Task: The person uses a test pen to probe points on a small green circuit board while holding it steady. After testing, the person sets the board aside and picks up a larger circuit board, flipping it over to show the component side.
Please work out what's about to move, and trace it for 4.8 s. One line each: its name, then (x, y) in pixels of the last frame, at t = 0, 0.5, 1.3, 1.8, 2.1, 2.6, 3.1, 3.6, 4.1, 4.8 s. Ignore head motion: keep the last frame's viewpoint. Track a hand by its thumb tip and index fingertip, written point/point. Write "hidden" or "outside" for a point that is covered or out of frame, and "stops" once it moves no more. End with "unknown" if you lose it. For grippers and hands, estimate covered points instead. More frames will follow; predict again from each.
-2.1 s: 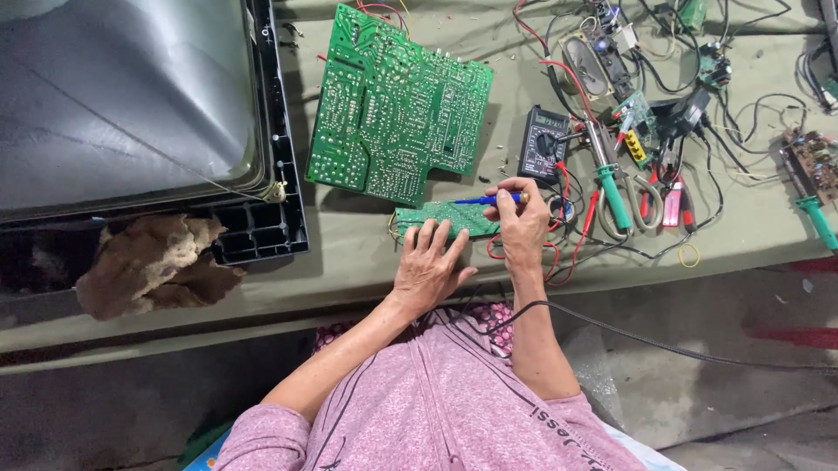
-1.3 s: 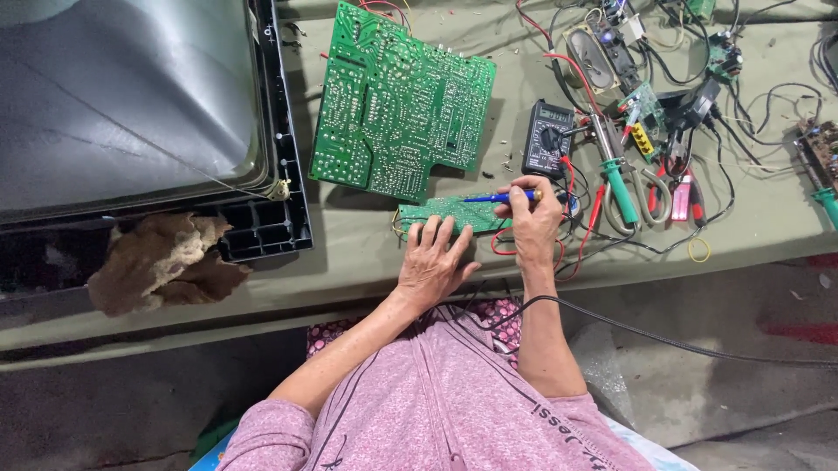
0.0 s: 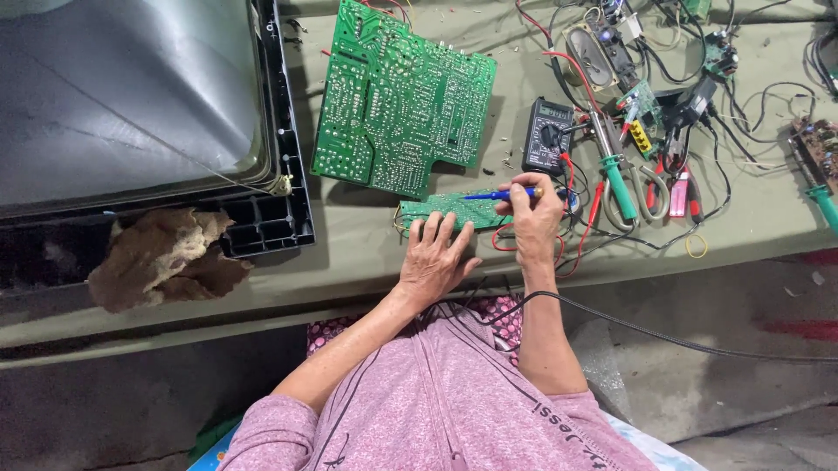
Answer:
blue test pen: (503, 195) (497, 194) (499, 191) (498, 194) (505, 195) (500, 195) (511, 194) (510, 195) (513, 195) (525, 195)
right hand: (516, 184)/(514, 181) (508, 184)/(506, 181) (510, 181)/(508, 178) (509, 185)/(507, 182) (517, 186)/(516, 182) (511, 186)/(510, 182) (526, 183)/(524, 180) (521, 185)/(520, 181) (528, 184)/(526, 182) (539, 184)/(540, 180)

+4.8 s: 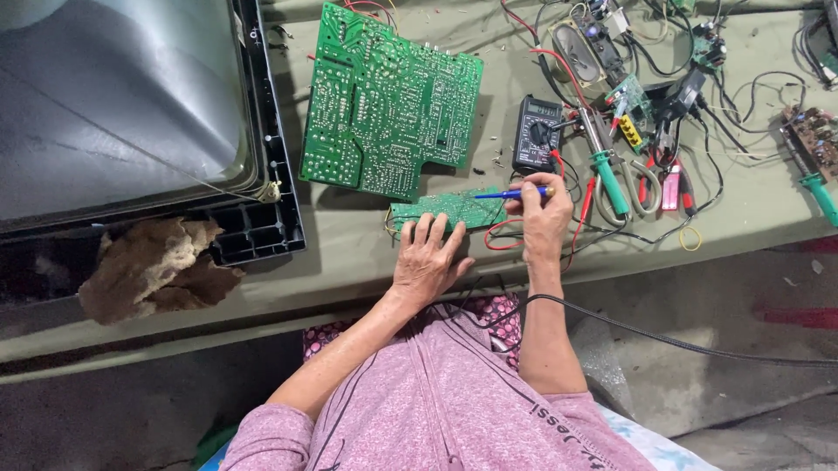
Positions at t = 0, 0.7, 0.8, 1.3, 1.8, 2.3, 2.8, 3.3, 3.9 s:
blue test pen: (513, 194) (523, 195) (524, 195) (529, 193) (527, 195) (519, 207) (508, 212) (513, 208) (496, 205)
right hand: (527, 183)/(527, 178) (539, 183)/(536, 180) (538, 184)/(537, 182) (542, 183)/(543, 181) (541, 183)/(540, 182) (532, 199)/(532, 195) (519, 203)/(518, 201) (526, 199)/(522, 198) (510, 193)/(508, 192)

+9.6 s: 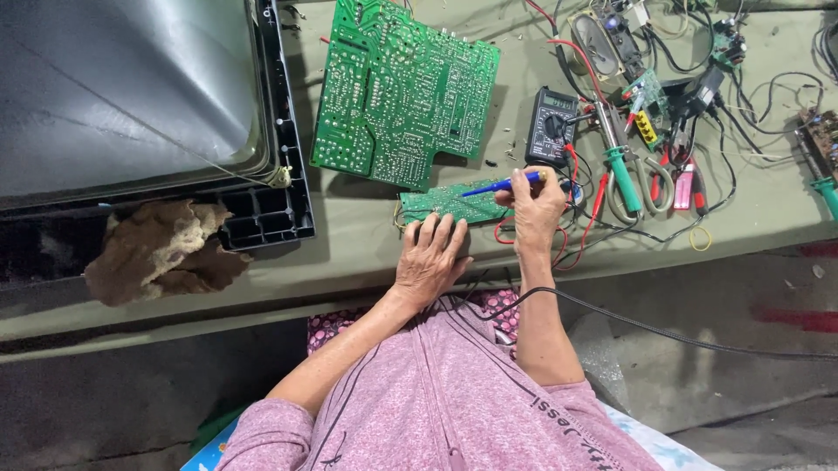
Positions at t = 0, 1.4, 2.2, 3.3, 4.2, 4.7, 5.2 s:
blue test pen: (503, 186) (498, 185) (504, 186) (520, 186) (510, 187) stops
right hand: (514, 169)/(518, 171) (510, 169)/(513, 176) (516, 168)/(519, 174) (536, 168)/(538, 172) (523, 171)/(526, 174) stops

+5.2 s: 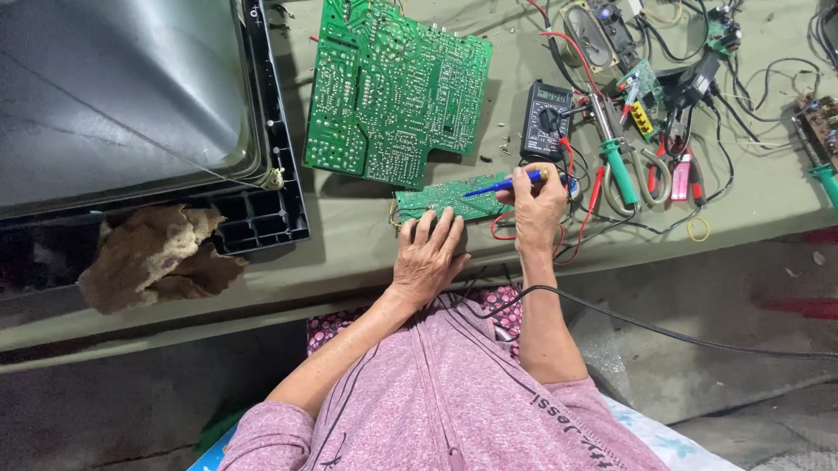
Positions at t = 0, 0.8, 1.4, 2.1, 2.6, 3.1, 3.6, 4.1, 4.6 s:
blue test pen: (504, 186) (507, 189) (510, 189) (535, 184) (524, 102) (503, 97) stops
left hand: (466, 253)/(462, 218) (470, 250)/(466, 217) (471, 253)/(466, 218) (466, 252)/(461, 219) (405, 231)/(400, 207) (393, 230)/(389, 209) (403, 226)/(386, 192) (421, 218)/(405, 190) (430, 216)/(427, 205)
right hand: (518, 168)/(519, 172) (527, 170)/(528, 175) (527, 170)/(528, 174) (572, 166)/(561, 171) (525, 122)/(531, 109) (512, 101)/(517, 73) (483, 148)/(482, 131) (485, 186)/(487, 167) (489, 178)/(491, 161)

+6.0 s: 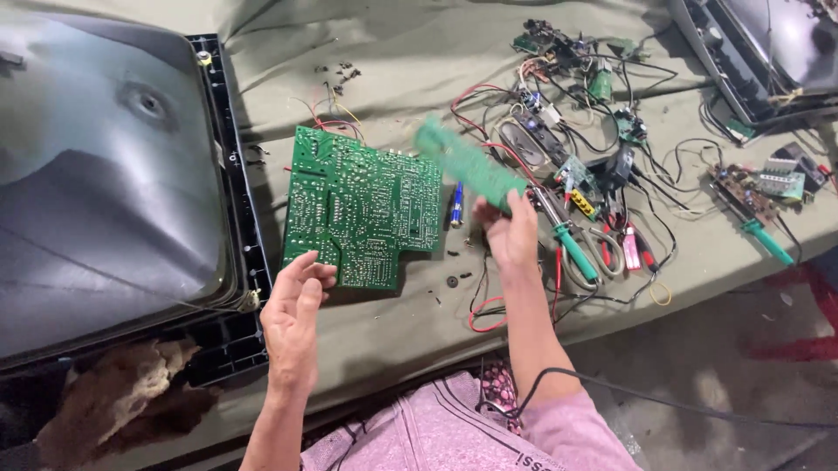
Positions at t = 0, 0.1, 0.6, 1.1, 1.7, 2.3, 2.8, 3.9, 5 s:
small narrow green circuit board: (471, 164) (472, 143) (456, 139) (452, 145) stops
large green circuit board with wires: (360, 208) (360, 208) (360, 208) (366, 207) (366, 207) (387, 165) (382, 187) (407, 272) (379, 207)
left hand: (315, 282)/(317, 256) (313, 287)/(316, 261) (307, 242)/(296, 222) (299, 176)/(275, 165) (295, 164)/(296, 187) (297, 132)/(313, 146) (273, 187)/(294, 159) (302, 291)/(309, 284) (321, 255)/(316, 231)
right hand: (508, 192)/(507, 185) (500, 171)/(500, 168) (484, 160)/(496, 158) (446, 175)/(458, 164) (432, 183)/(436, 178) (467, 159)/(474, 141) (487, 178)/(476, 161) (548, 257)/(494, 216) (483, 234)/(465, 229)

